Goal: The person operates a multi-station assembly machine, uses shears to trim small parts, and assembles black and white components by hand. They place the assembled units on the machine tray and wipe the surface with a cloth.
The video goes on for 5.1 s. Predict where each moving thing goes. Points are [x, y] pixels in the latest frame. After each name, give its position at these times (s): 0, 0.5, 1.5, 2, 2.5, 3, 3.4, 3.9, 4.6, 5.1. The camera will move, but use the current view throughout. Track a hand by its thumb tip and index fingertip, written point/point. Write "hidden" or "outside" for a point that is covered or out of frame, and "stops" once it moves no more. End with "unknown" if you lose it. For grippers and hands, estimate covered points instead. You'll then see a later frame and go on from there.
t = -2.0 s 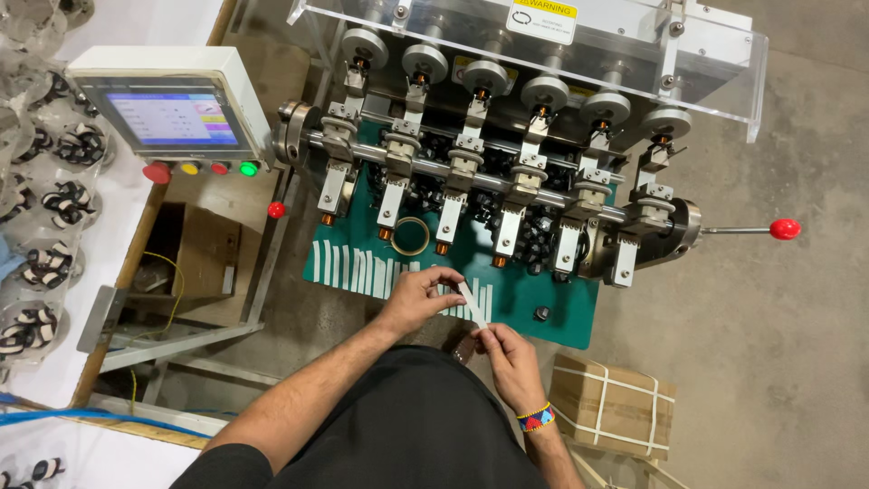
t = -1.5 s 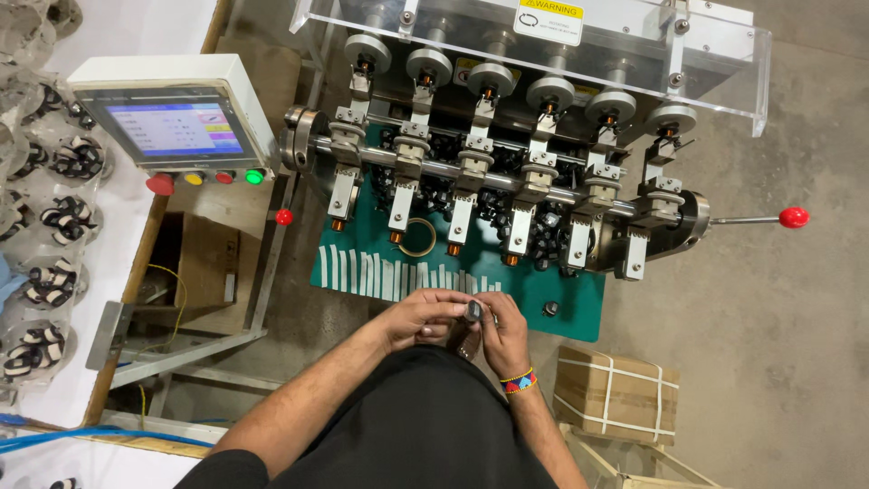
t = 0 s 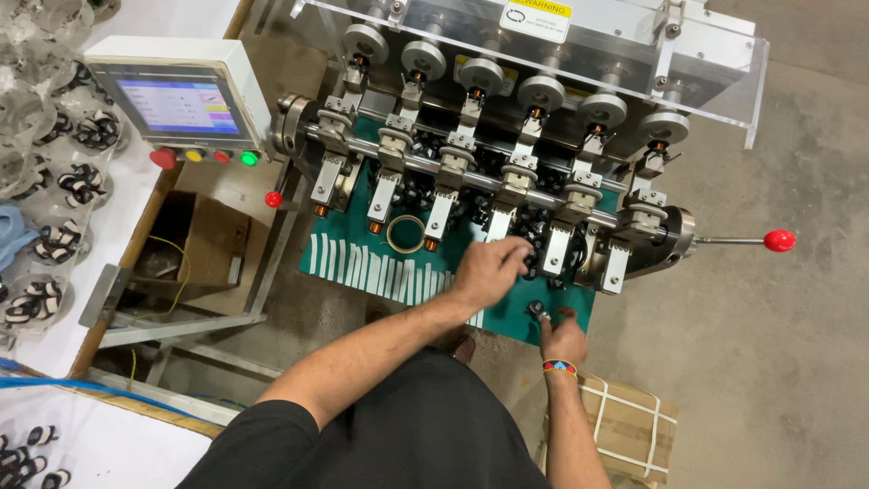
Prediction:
black bobbin with copper coil: [489, 263] [486, 263] [441, 287] [458, 284] [440, 296] [441, 307] [443, 296] [452, 309] [450, 318] [469, 314]
white tape strip: [481, 316] [481, 316] [481, 316] [481, 316] [481, 316] [481, 316] [481, 316] [470, 311] [458, 318] [470, 313]
left hand: [526, 252]/[531, 245] [463, 304]/[464, 304] [446, 303]/[454, 281] [457, 295]/[457, 278] [441, 309]/[436, 292] [447, 319]/[441, 303] [446, 314]/[446, 287] [452, 322]/[465, 302] [443, 324]/[460, 313] [458, 320]/[476, 287]
right hand: [543, 319]/[561, 314] [494, 266]/[477, 264] [454, 326]/[460, 325] [454, 318]/[444, 330] [490, 303]/[495, 287] [489, 296]/[490, 284] [470, 324]/[475, 320] [466, 318]/[479, 296] [464, 322]/[464, 313] [471, 330]/[478, 308]

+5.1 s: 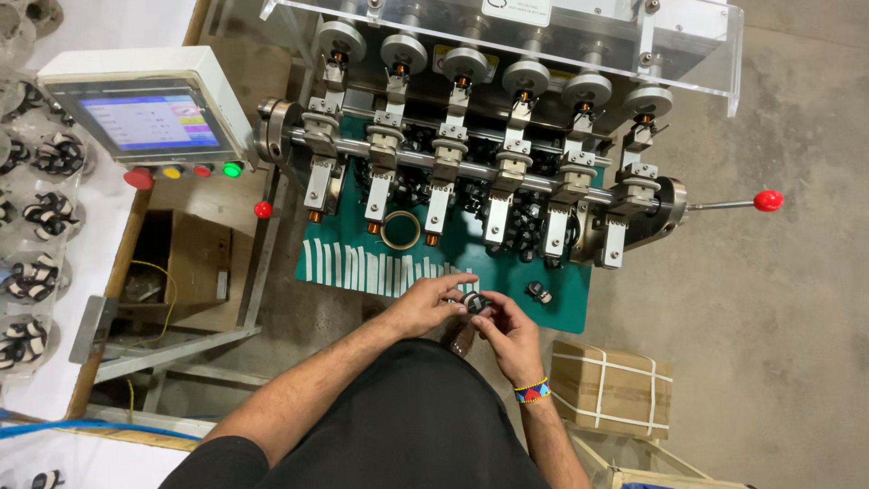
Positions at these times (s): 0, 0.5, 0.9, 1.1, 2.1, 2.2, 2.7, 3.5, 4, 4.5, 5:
black bobbin with copper coil: [474, 303] [514, 306] [515, 300] stops
black bobbin with copper coil: [432, 239] [432, 239] [432, 239] [432, 239] [445, 299] [448, 299] [467, 305] [496, 297] [463, 278] [412, 293] [445, 287]
left hand: [462, 310]/[476, 276] [450, 248]/[442, 239] [461, 260]/[464, 251] [425, 274]/[435, 265] [443, 305]/[456, 286] [445, 304]/[457, 289] [460, 316]/[469, 290] [484, 311]/[490, 286] [459, 282]/[454, 272] [420, 309]/[413, 285] [447, 304]/[455, 270]
right hand: [477, 318]/[480, 295] [503, 308]/[511, 297] [486, 301]/[490, 291] [448, 262]/[446, 247] [473, 294]/[450, 327] [479, 294]/[453, 326] [486, 284]/[483, 282] [510, 278]/[504, 286] [449, 329]/[444, 334] [481, 279]/[480, 277] [454, 291]/[459, 274]

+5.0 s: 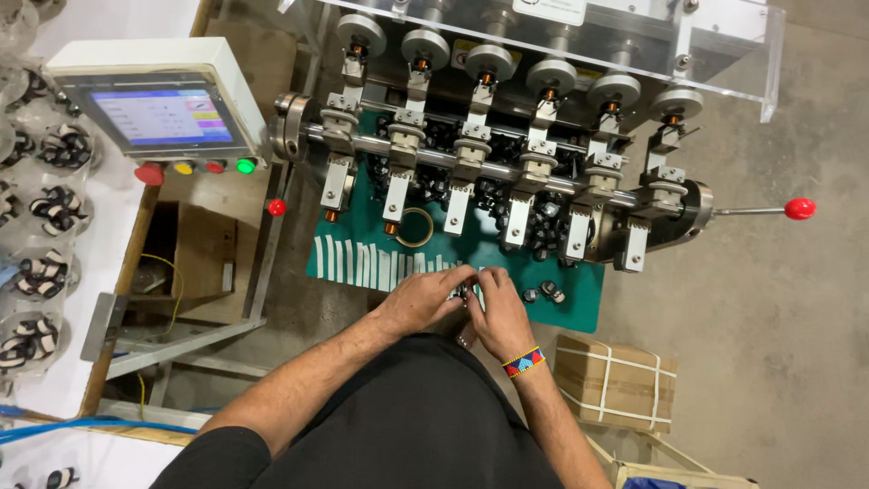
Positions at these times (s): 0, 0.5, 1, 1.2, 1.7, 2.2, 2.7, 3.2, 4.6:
black bobbin with copper coil: [463, 289] [474, 288] [500, 302] [493, 302] [468, 301] [543, 287] stops
black bobbin with copper coil: [391, 228] [391, 228] [391, 228] [391, 228] [391, 228] [391, 228] [391, 228] [399, 274] [446, 273]
white tape strip: [477, 292] [482, 299] [496, 299] [488, 299] hidden hidden hidden hidden hidden
left hand: [461, 304]/[471, 270] [471, 301]/[472, 282] [491, 302]/[498, 291] [478, 314]/[492, 266] [464, 311]/[461, 264] [401, 190]/[395, 179] [413, 266]/[418, 264] [400, 296]/[410, 275] [444, 280]/[436, 266]
right hand: [469, 291]/[475, 275] [491, 322]/[484, 322] [511, 295]/[518, 280] [511, 294]/[510, 280] [475, 317]/[473, 294] [529, 295]/[539, 290] [427, 267]/[431, 248] [429, 269]/[423, 297] [479, 283]/[485, 267]

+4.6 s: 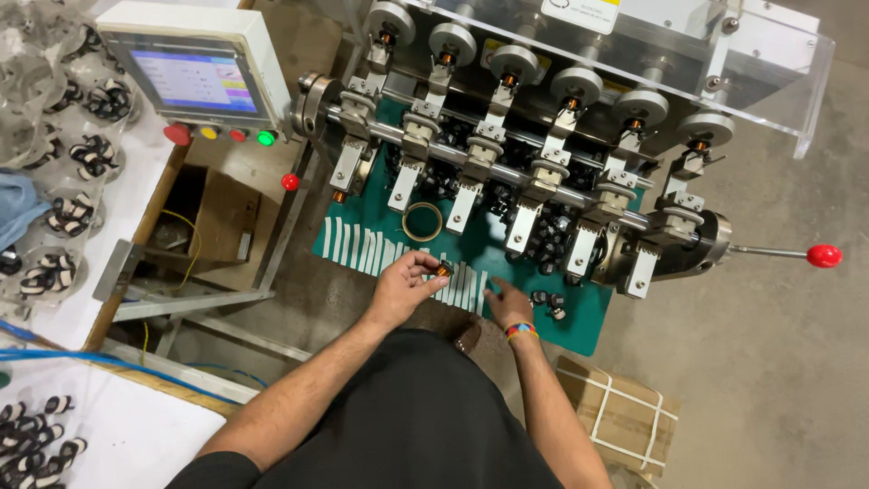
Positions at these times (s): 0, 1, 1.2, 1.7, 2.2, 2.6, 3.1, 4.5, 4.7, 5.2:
black bobbin with copper coil: [443, 270] [446, 286] [455, 291] [446, 274] [449, 291] [464, 303] [539, 306] stops
black bobbin with copper coil: [338, 197] [338, 197] [338, 197] [338, 197] [338, 197] [338, 197] hidden [407, 274] [421, 255] [456, 271]
white tape strip: [481, 292] [462, 301] [462, 311] [459, 290] [460, 295] [467, 303] hidden hidden hidden hidden
left hand: [443, 279]/[438, 264] [451, 301]/[465, 270] [449, 302]/[465, 281] [451, 286]/[459, 270] [446, 306]/[471, 268] [462, 319]/[478, 271] [374, 191]/[367, 183] [417, 287]/[432, 268] [430, 270]/[435, 244] [454, 278]/[454, 261]
right hand: [483, 289]/[492, 274] [461, 288]/[467, 274] [465, 301]/[472, 285] [467, 309]/[465, 311] [486, 295]/[493, 285] [479, 303]/[481, 296] [531, 314]/[540, 311] [447, 274]/[425, 305] [438, 300]/[437, 303] [451, 302]/[441, 317]

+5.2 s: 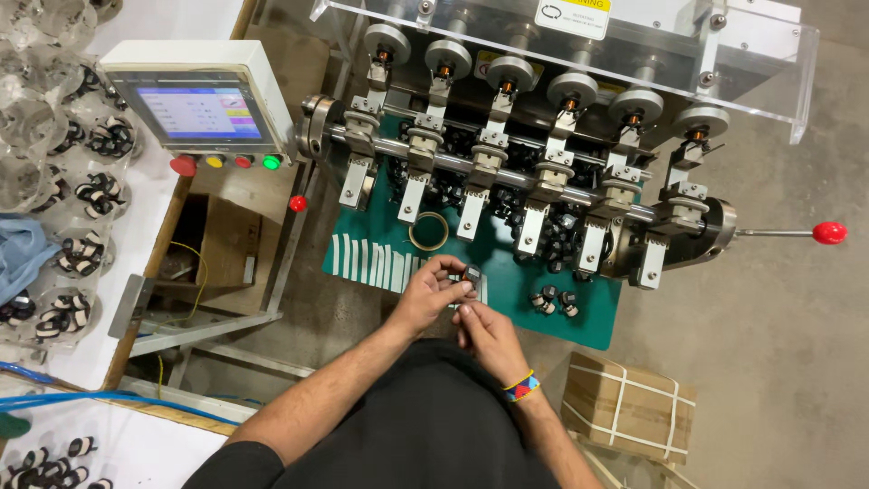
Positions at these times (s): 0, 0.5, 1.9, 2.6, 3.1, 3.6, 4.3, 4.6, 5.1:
black bobbin with copper coil: [470, 277] [450, 286] [454, 295] [459, 307] [503, 329] [563, 315] stops
white tape strip: [485, 289] [485, 289] [462, 300] [467, 310] hidden hidden hidden hidden hidden
left hand: [466, 284]/[464, 267] [450, 298]/[441, 280] [450, 299]/[460, 290] [458, 324]/[482, 276] [500, 335]/[494, 303] [522, 284]/[529, 242] [514, 290]/[522, 257] [513, 278]/[522, 261] [516, 293]/[519, 261]
right hand: [465, 308]/[456, 323] [492, 294]/[495, 281] [474, 312]/[476, 308] [475, 302]/[477, 302] [504, 335]/[505, 325] [546, 327]/[561, 321] [525, 405]/[531, 398] [522, 409]/[527, 398] [520, 412]/[521, 408]

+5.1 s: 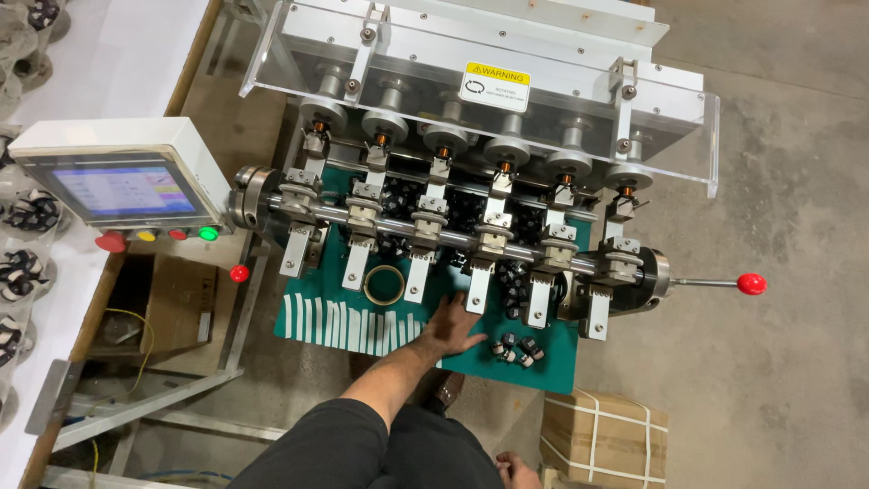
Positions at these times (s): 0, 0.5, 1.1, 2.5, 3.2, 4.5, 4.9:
handful of black bobbins: hidden [463, 292] [453, 360] [445, 372] [441, 366] [452, 374] [445, 380]
empty black bobbin: hidden hidden hidden [478, 367] [573, 333] [582, 334] [582, 334]
left hand: [480, 337]/[481, 304] [486, 307]/[477, 286] [457, 335]/[472, 338] [464, 347]/[469, 361] [452, 348]/[460, 337] [460, 354]/[466, 349] [463, 344]/[460, 361]
right hand: [495, 458]/[496, 453] [491, 457]/[494, 449] [470, 353]/[475, 335] [464, 368]/[480, 353] [568, 337]/[562, 330] [515, 326]/[513, 320] [517, 320]/[516, 319]

